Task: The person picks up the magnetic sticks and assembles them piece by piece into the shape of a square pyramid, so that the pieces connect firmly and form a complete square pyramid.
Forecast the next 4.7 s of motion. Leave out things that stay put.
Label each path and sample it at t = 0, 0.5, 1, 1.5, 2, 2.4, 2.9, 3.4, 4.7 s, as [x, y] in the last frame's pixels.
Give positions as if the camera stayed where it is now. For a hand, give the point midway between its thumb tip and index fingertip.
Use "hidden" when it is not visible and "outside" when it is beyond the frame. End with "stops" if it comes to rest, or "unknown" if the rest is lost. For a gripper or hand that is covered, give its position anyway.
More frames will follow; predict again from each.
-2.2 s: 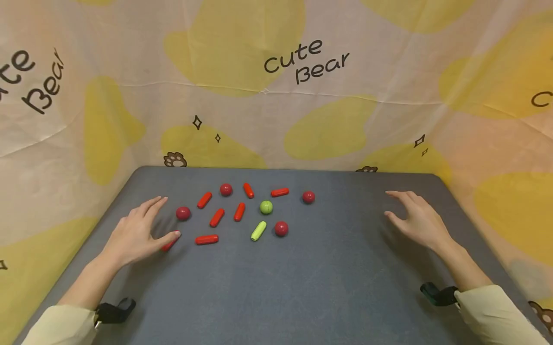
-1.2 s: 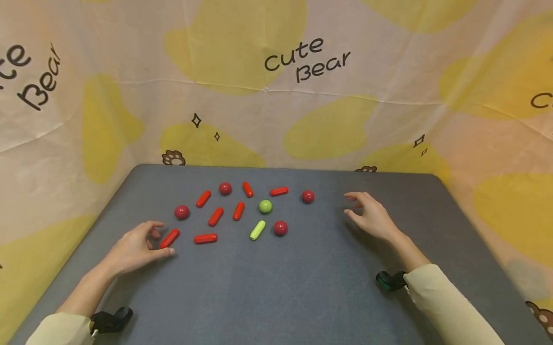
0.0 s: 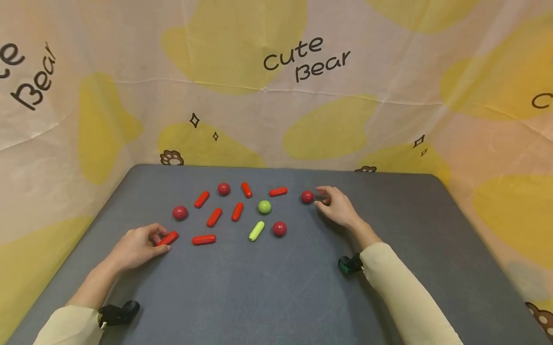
red magnetic stick: [168, 240] [166, 237] [184, 234] [225, 242] [258, 247] [269, 244] [272, 242] [275, 242] [286, 246]
red magnetic ball: [308, 197] [308, 197] [308, 197] [307, 196] [307, 196] [307, 198] [309, 207] [310, 228] [303, 245]
left hand: [165, 243] [164, 240] [183, 239] [223, 246] [257, 251] [268, 247] [270, 243] [274, 245] [275, 245]
right hand: [313, 196] [309, 193] [303, 195] [301, 195] [301, 196] [301, 197] [303, 207] [305, 229] [297, 246]

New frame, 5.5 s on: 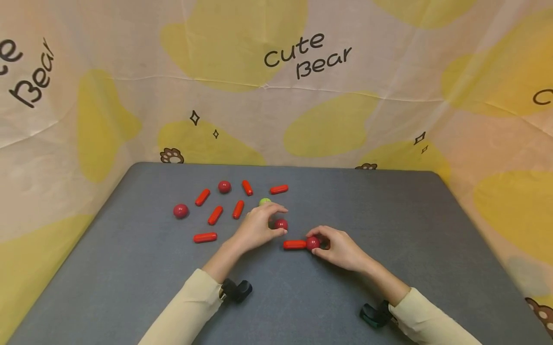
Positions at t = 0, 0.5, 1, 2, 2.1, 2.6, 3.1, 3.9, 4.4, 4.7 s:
red magnetic stick: [295, 245] [295, 244] [295, 244] [295, 237] [295, 237] [296, 237] [295, 234] [296, 237] [306, 234] [310, 232]
red magnetic ball: [282, 226] [281, 226] [277, 226] [277, 236] [277, 236] [278, 234] [282, 229] [284, 228] [297, 222] [304, 220]
left hand: [284, 222] [284, 226] [279, 226] [277, 237] [277, 237] [279, 235] [282, 229] [282, 228] [268, 221] [262, 222]
right hand: [306, 245] [307, 245] [307, 244] [306, 237] [306, 237] [305, 236] [298, 233] [292, 239] [301, 234] [306, 232]

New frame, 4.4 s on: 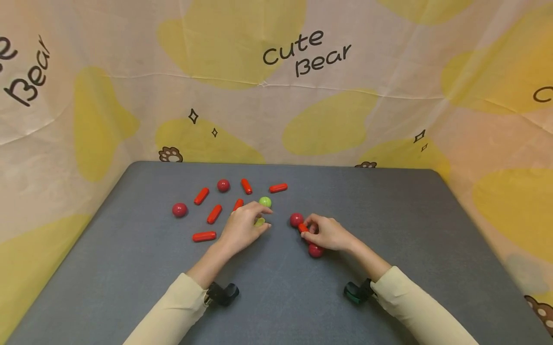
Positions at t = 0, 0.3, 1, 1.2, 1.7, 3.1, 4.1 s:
red magnetic ball: [296, 220] [303, 219] [309, 216] [310, 217] [310, 217] [305, 220] [305, 219]
green magnetic stick: [258, 224] [258, 224] [258, 226] [258, 226] [261, 223] [288, 221] [289, 219]
left hand: [267, 220] [261, 221] [259, 228] [258, 229] [260, 224] [287, 222] [287, 221]
right hand: [300, 232] [305, 231] [310, 230] [310, 230] [311, 230] [304, 236] [301, 218]

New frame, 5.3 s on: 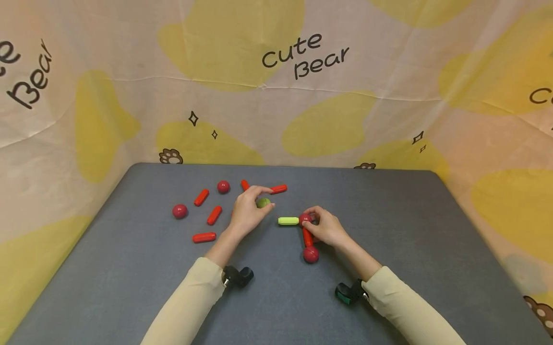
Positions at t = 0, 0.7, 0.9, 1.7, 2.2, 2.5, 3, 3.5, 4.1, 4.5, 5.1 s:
red magnetic stick: [308, 238] [308, 237] [308, 237] [308, 235] [308, 234] [309, 234] [309, 234] [303, 235] [297, 238] [295, 239] [291, 239]
red magnetic ball: [311, 255] [311, 255] [310, 255] [310, 251] [310, 251] [310, 251] [310, 251] [296, 251] [285, 250] [278, 247] [273, 239]
red magnetic ball: [305, 220] [305, 220] [305, 220] [306, 218] [307, 216] [307, 216] [308, 217] [308, 220] [308, 226] [309, 231] [309, 239]
green magnetic stick: [289, 221] [289, 221] [288, 221] [290, 219] [289, 217] [290, 218] [291, 218] [294, 214] [295, 216] [298, 217] [304, 219]
green magnetic ball: [264, 204] [265, 204] [265, 204] [266, 214] [271, 216] [273, 218] [274, 218] [279, 208] [282, 207] [290, 206] [301, 207]
left hand: [270, 199] [266, 204] [265, 203] [266, 214] [271, 217] [273, 218] [270, 213] [280, 235] [288, 250] [282, 247] [276, 241]

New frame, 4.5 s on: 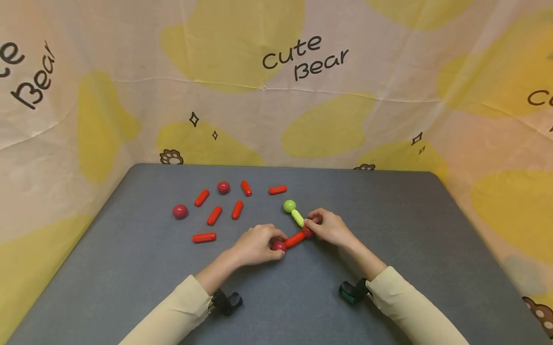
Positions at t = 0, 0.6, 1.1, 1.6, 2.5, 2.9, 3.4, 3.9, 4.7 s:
red magnetic ball: [308, 231] [308, 239] stops
green magnetic ball: [289, 206] [301, 207] stops
red magnetic stick: [277, 190] [277, 190] [277, 190] [277, 190] [277, 190] [278, 190] [279, 189] [279, 192] [285, 206]
left hand: [282, 247] [276, 241] [275, 243] [275, 221] [274, 189] [275, 190] [276, 191] [275, 191] [281, 208]

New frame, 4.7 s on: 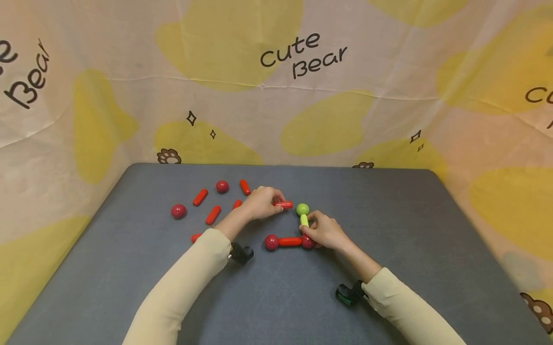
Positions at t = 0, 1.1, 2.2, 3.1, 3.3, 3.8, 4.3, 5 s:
left hand: [280, 206] [285, 211] [285, 211] [265, 202] [253, 200] [210, 191] [183, 199] [178, 208]
right hand: [300, 226] [301, 225] [300, 209] stops

